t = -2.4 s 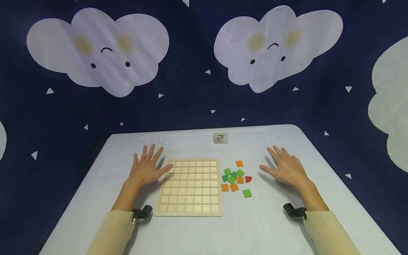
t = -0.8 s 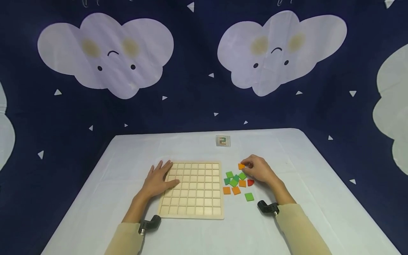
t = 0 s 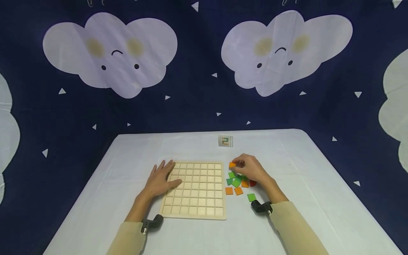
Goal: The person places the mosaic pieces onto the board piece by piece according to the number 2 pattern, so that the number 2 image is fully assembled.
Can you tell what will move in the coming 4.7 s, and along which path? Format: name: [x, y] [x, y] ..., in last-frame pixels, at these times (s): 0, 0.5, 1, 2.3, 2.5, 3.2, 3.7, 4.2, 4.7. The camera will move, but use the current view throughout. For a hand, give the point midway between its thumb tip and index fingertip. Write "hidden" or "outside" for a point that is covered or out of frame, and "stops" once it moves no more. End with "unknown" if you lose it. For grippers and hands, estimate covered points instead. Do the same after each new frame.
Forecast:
orange square tile: [233, 165] [224, 166] [218, 167] [198, 170] [195, 170] [190, 171] stops
right hand: [233, 167] [224, 167] [219, 168] [198, 171] [195, 171] [190, 173] [191, 172] [191, 172] [208, 168]

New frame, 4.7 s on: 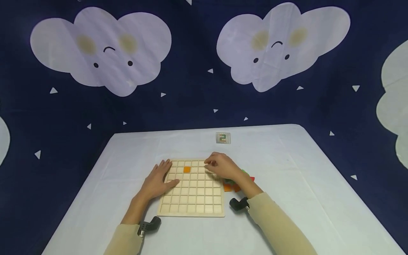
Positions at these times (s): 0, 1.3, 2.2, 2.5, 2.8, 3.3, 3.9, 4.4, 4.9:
light green square tile: [230, 172] [230, 172] [230, 172] [229, 171] [228, 170] [227, 171] [225, 168] [217, 169] [209, 168]
right hand: [205, 166] [236, 166] [232, 171] [231, 172] [229, 172] [229, 172] [227, 169] [218, 170] [210, 169]

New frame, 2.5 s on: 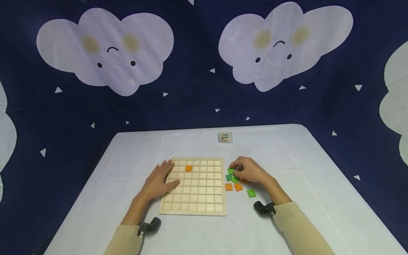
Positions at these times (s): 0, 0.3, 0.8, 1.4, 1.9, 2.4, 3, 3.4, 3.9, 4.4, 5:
light green square tile: [231, 171] [230, 170] [228, 170] [227, 167] [219, 168] [211, 168] [200, 169] [198, 169] stops
right hand: [232, 171] [231, 171] [231, 171] [229, 169] [220, 169] [212, 168] [202, 169] [199, 170] stops

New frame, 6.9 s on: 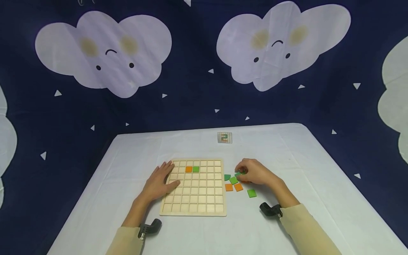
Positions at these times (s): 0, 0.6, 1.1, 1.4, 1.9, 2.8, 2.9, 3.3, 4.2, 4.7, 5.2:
teal quarter-circle tile: [238, 174] [235, 171] [235, 171] [236, 171] [236, 171] [217, 167] [216, 167] [209, 167] [202, 168] stops
right hand: [237, 176] [234, 170] [235, 172] [234, 172] [234, 171] [217, 168] [215, 168] [209, 168] [200, 169] [200, 170] [207, 168]

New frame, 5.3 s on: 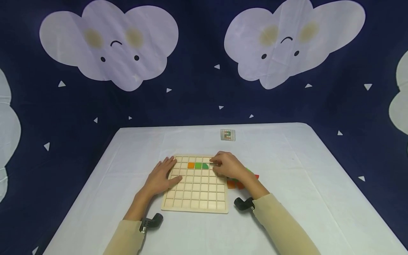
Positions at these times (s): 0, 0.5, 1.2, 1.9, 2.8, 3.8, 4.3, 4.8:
light green square tile: hidden hidden hidden [247, 170] [245, 169] [225, 169] [217, 169] [212, 170]
right hand: [212, 165] [223, 166] [236, 167] [246, 171] [244, 170] [224, 170] [217, 170] [211, 171]

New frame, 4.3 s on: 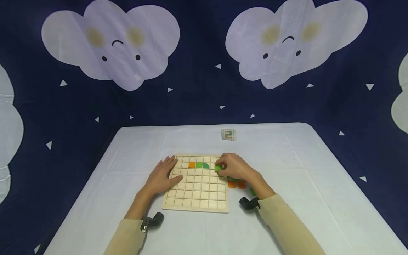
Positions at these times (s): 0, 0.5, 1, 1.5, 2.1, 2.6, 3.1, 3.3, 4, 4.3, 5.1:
light green square tile: [218, 169] [213, 170] [210, 171] [206, 171] stops
right hand: [217, 170] [212, 171] [210, 172] [205, 173] [206, 171] [218, 169] [228, 168] [231, 169] [235, 171] stops

